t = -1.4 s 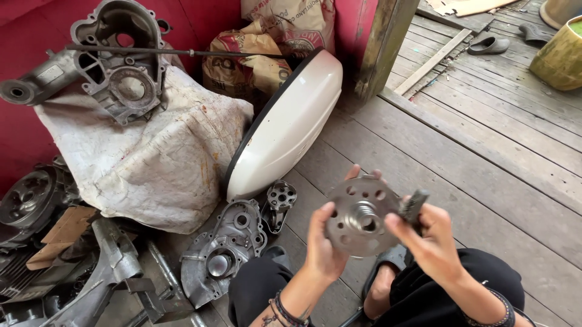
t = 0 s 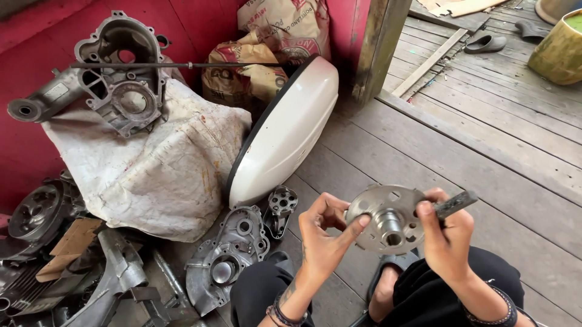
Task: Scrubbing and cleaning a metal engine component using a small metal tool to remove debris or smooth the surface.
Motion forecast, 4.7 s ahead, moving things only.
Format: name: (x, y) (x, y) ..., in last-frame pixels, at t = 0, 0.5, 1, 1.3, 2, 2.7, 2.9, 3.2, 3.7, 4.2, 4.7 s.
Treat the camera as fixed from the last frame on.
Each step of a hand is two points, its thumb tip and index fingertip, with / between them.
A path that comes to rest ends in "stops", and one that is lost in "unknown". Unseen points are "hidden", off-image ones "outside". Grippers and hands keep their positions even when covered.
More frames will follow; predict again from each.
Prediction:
round perforated metal plate with shaft: (387, 219) (386, 218) (390, 216) (400, 213) (407, 210) (368, 201) (362, 212) (379, 230) (372, 222) (379, 230) (380, 231)
flat dark metal file: (443, 210) (439, 206) (446, 202) (461, 196) (473, 200) (412, 219) (413, 214) (431, 215) (443, 189) (433, 213) (436, 216)
left hand: (369, 221)/(353, 211) (361, 215)/(349, 215) (361, 216)/(354, 207) (369, 231)/(364, 200) (374, 242)/(371, 192) (361, 222)/(368, 213) (346, 210)/(352, 198) (372, 224)/(377, 212) (362, 217)/(366, 223) (380, 233)/(387, 204) (378, 236)/(386, 208)
right hand: (421, 205)/(416, 214) (416, 203)/(415, 215) (423, 199)/(420, 215) (437, 193)/(429, 207) (446, 194)/(442, 215) (401, 207)/(399, 200) (393, 219)/(397, 205) (401, 215)/(404, 203) (450, 197)/(437, 174) (395, 230)/(407, 217) (395, 231)/(407, 223)

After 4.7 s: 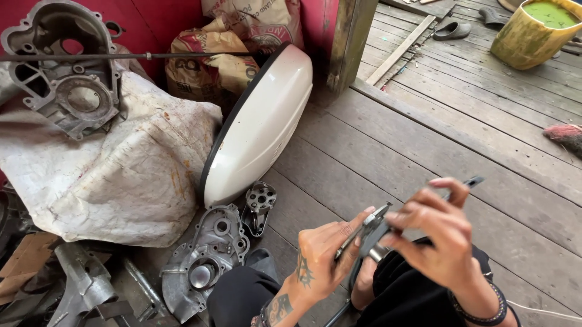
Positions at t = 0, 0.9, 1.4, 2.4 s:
flat dark metal file: (419, 213) (430, 210) (429, 212) (434, 211)
right hand: (379, 230)/(390, 221) (385, 231)/(398, 223) (385, 233)/(398, 223) (390, 230)/(405, 223)

